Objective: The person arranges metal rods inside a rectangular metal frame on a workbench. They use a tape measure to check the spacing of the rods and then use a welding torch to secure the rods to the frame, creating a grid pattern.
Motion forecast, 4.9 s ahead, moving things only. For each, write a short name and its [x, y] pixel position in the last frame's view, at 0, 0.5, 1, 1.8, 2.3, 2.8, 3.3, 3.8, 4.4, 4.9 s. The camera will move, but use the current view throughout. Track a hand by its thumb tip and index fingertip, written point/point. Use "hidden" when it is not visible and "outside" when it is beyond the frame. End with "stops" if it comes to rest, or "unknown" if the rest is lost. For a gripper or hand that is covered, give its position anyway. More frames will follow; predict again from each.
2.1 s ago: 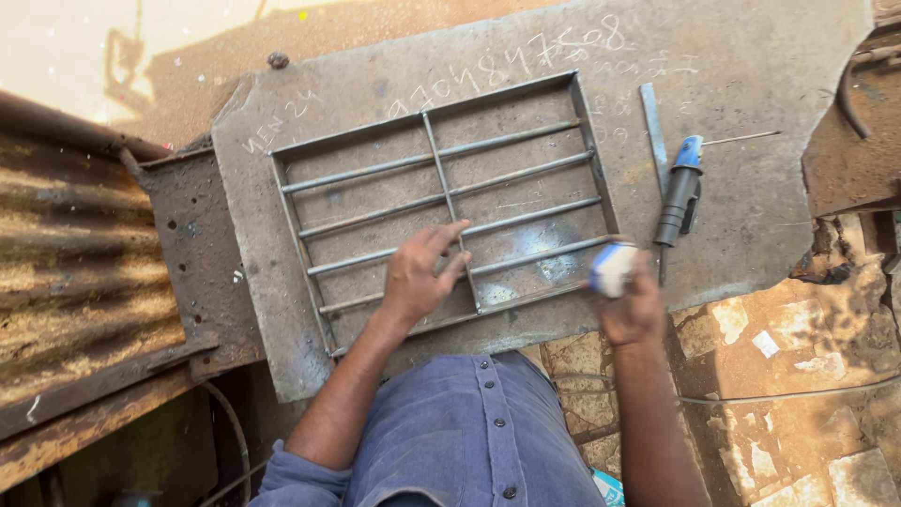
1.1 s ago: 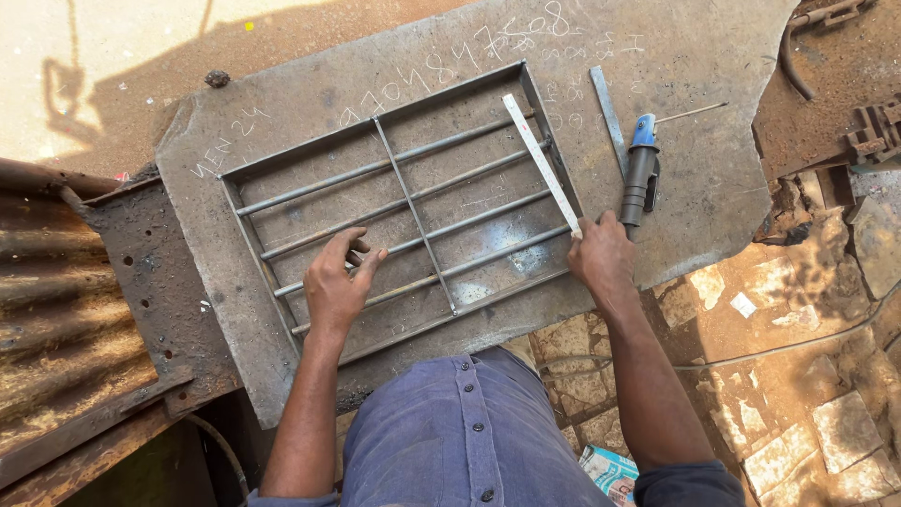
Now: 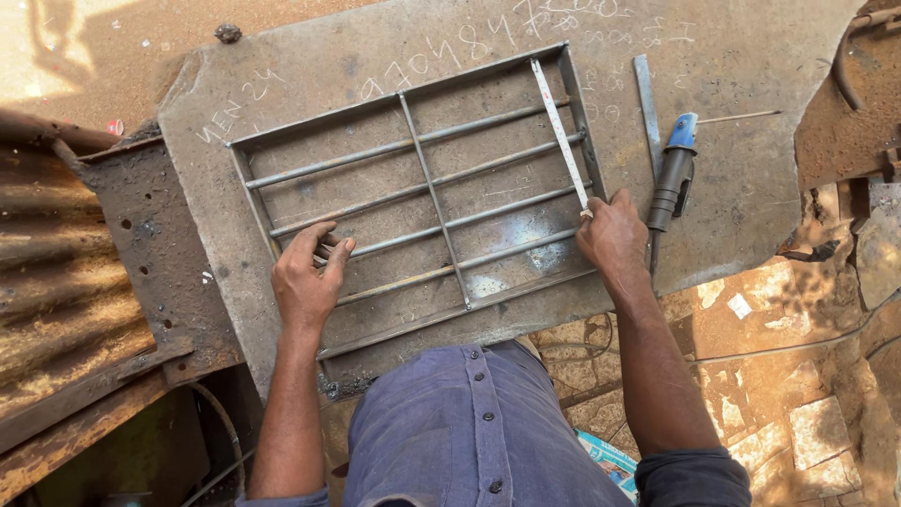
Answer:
white and blue tape measure: [587, 217] [408, 331] [379, 323] [404, 324] [503, 277] stops
blue and black welding electrode holder: [673, 173] [673, 173] [673, 173] [673, 173] [673, 173] [702, 165] [607, 212] [358, 254] [336, 255] [332, 256]
round steel rod: [429, 184] [436, 201] [454, 206] [421, 199] [421, 199] [431, 198] [428, 202] [436, 195] stops
round steel rod: [443, 225] [443, 225] [443, 225] [443, 225] [444, 230] [455, 236] [453, 239] [460, 232] stops
left hand: [348, 245]/[333, 229] [291, 273]/[280, 264] [339, 284]/[334, 281] [313, 277]/[319, 275] [363, 246]/[355, 229] [373, 249]/[359, 227] [377, 255]/[361, 227] [383, 249]/[372, 224] [370, 245]/[374, 226] [370, 247]/[379, 231]
right hand: [586, 220]/[592, 207] [402, 326]/[404, 311] [379, 314]/[380, 300] [408, 321]/[396, 283] [566, 226]/[572, 219] [684, 189]/[724, 166] [646, 207]/[617, 184] [362, 271]/[379, 225] [348, 275]/[352, 236] [345, 280]/[354, 234]

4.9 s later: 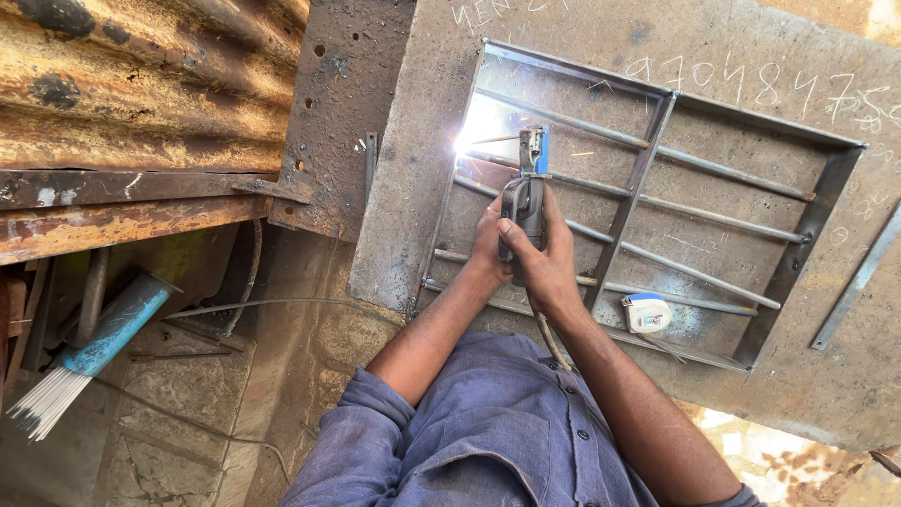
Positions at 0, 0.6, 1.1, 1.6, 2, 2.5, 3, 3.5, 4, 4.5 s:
white and blue tape measure: [648, 314] [648, 314] [648, 314] [648, 314] [648, 314] [648, 314] [648, 314] [648, 314] [623, 312] [679, 335]
blue and black welding electrode holder: [525, 200] [527, 202] [685, 266] [768, 450] [752, 435] [723, 433] [895, 501] [847, 362] [830, 371] [830, 371]
round steel rod: [633, 197] [633, 198] [636, 193] [610, 176] stops
round steel rod: [615, 242] [614, 242] [617, 238] [593, 224] stops
left hand: [510, 198]/[528, 189] [506, 198]/[523, 198] [524, 204]/[524, 168] [484, 173]/[479, 149] [503, 152]/[519, 139] [572, 186]/[583, 174] [611, 271]/[624, 244] [590, 293]/[621, 273] [457, 90]/[464, 70] [502, 121]/[524, 103]
right hand: [504, 225]/[528, 184] [498, 227]/[527, 183] [704, 272]/[679, 244] [739, 435]/[758, 427] [707, 410]/[713, 421] [678, 417]/[695, 427] [833, 480]/[858, 459] [778, 385]/[816, 361] [599, 320]/[633, 283] [634, 321]/[663, 292]

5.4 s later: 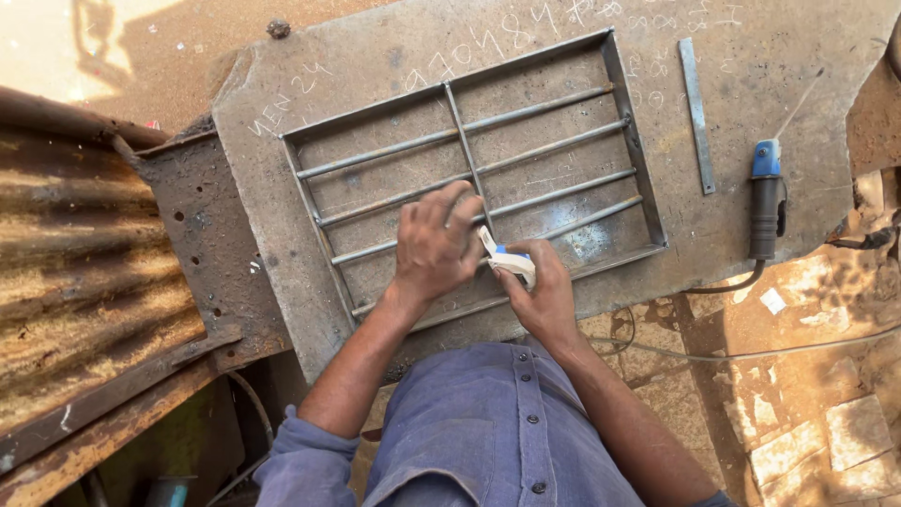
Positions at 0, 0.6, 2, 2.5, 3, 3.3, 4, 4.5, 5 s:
white and blue tape measure: [512, 265] [599, 250] [604, 252] [608, 252] [606, 251] [609, 251] [597, 252] [597, 248] [576, 262]
round steel rod: [460, 131] [449, 136] [448, 137] [448, 136] [453, 135] [454, 135] [444, 132] [446, 139] [444, 147]
left hand: [473, 231]/[475, 197] [313, 193]/[296, 168] [292, 181]/[295, 177] [293, 181]/[293, 177] [303, 193]/[306, 191] [303, 195]/[301, 194] [339, 183]/[326, 162] [394, 159]/[383, 163] [394, 170]/[382, 162]
right hand: [499, 272]/[511, 249] [591, 253]/[595, 235] [595, 257]/[599, 236] [597, 255]/[602, 234] [596, 251]/[602, 228] [597, 250]/[603, 227] [584, 250]/[588, 226] [586, 242]/[588, 220] [567, 270]/[557, 227]

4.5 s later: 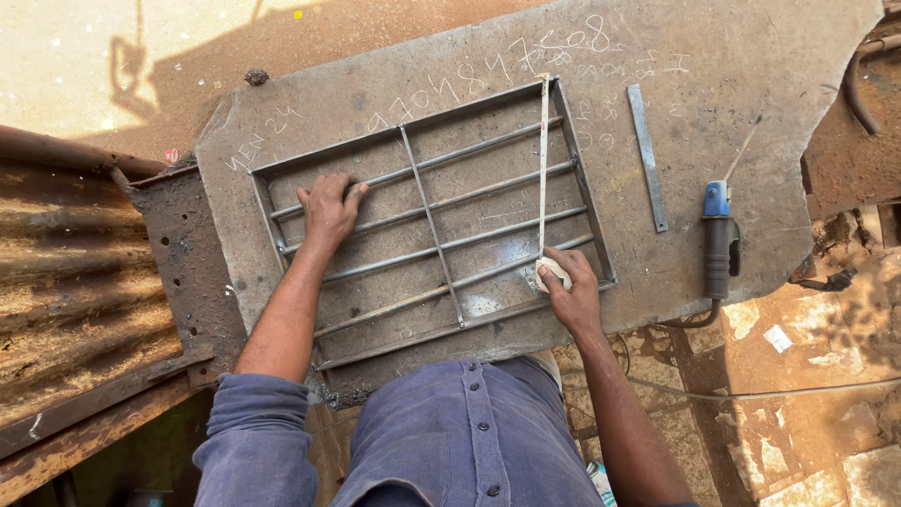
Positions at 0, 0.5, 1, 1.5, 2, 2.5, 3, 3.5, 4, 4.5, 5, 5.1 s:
white and blue tape measure: [552, 275] [534, 288] [546, 304] stops
flat steel strip: [648, 158] [648, 158] [662, 167] [551, 148] [298, 236] [321, 253] [321, 226] [420, 85] [583, 75] [584, 85] [606, 126] [630, 131]
round steel rod: [414, 169] [410, 178] [431, 186] [436, 197] [436, 203] [442, 222] [424, 210] [426, 210] [417, 202] stops
left hand: [364, 188]/[355, 192] [363, 198]/[353, 191] [396, 215]/[370, 203] [402, 212]/[389, 206] [389, 207]/[387, 210] [399, 214]/[390, 202] [389, 209]/[381, 188] [403, 225]/[371, 206] [552, 211]/[517, 159] [551, 213]/[516, 163] [550, 214]/[515, 162] [555, 228]/[532, 168]
right hand: [542, 269]/[545, 247] [526, 296]/[517, 254] [662, 193]/[679, 187] [550, 170]/[553, 152] [349, 210]/[321, 214] [363, 208]/[327, 220] [352, 203]/[315, 207] [467, 92]/[451, 69] [644, 104]/[618, 93] [638, 125]/[613, 118] [648, 151]/[628, 126] [653, 169]/[649, 137]

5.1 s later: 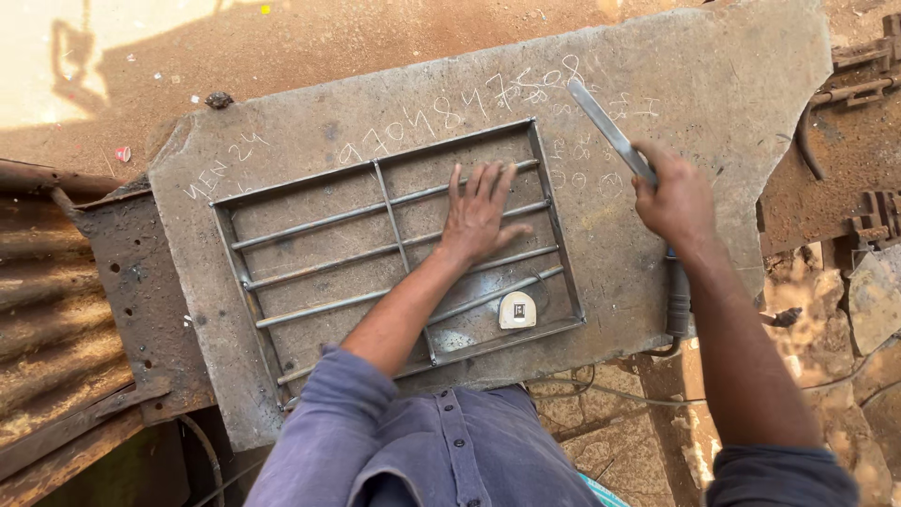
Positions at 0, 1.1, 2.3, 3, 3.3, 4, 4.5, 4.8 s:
white and blue tape measure: [517, 310] [556, 291] [515, 314] [550, 302] [553, 302] [543, 306] stops
flat steel strip: [615, 137] [631, 183] [631, 183] [631, 183] [631, 183] [627, 178] [597, 108] [565, 116]
left hand: [534, 237]/[514, 173] [533, 303]/[565, 289] [530, 295]/[521, 290] [544, 271]/[544, 282] [547, 266]/[544, 279] [536, 269]/[543, 284] stops
right hand: [637, 181]/[635, 148] [575, 277]/[553, 262] [675, 142]/[646, 147] [629, 197]/[632, 159] [629, 199]/[632, 158] [630, 196]/[634, 161] [625, 143]/[611, 116] [593, 127]/[578, 121]

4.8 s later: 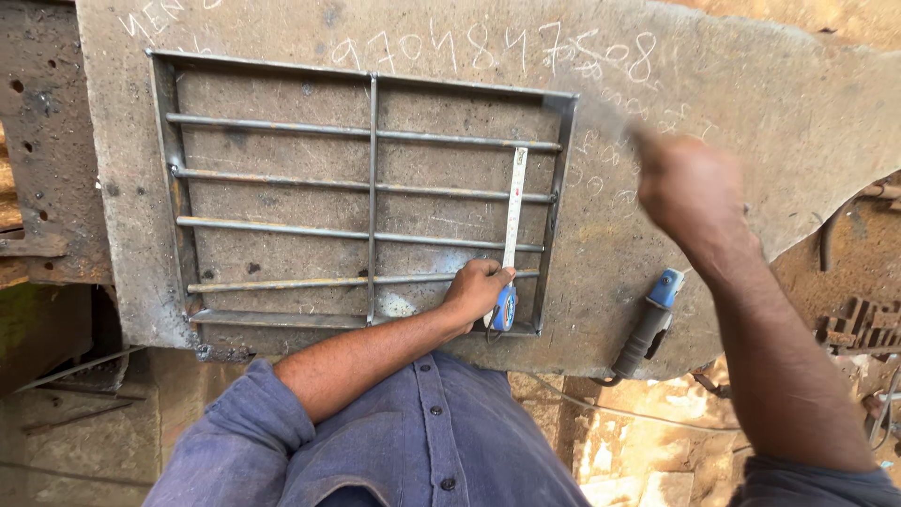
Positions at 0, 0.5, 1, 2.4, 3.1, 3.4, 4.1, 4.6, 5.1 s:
white and blue tape measure: [503, 307] [504, 306] [505, 308] [232, 252] [258, 246] [260, 251] [262, 254] [259, 268] [265, 300]
flat steel strip: [617, 124] [659, 46] [619, 120] [657, 107] [341, 178] [325, 185] [306, 182] [309, 137] [265, 58]
left hand: [513, 269]/[511, 289] [513, 271]/[511, 289] [513, 270]/[512, 287] [219, 217]/[209, 219] [246, 214]/[231, 216] [247, 219]/[234, 223] [238, 220]/[229, 217] [223, 238]/[231, 240] [241, 268]/[237, 278]
right hand: [641, 152]/[628, 135] [676, 99]/[674, 76] [661, 161]/[655, 132] [674, 188]/[692, 141] [400, 211]/[376, 173] [354, 167]/[328, 158] [360, 143]/[345, 146] [365, 123]/[347, 111] [349, 94]/[318, 53]

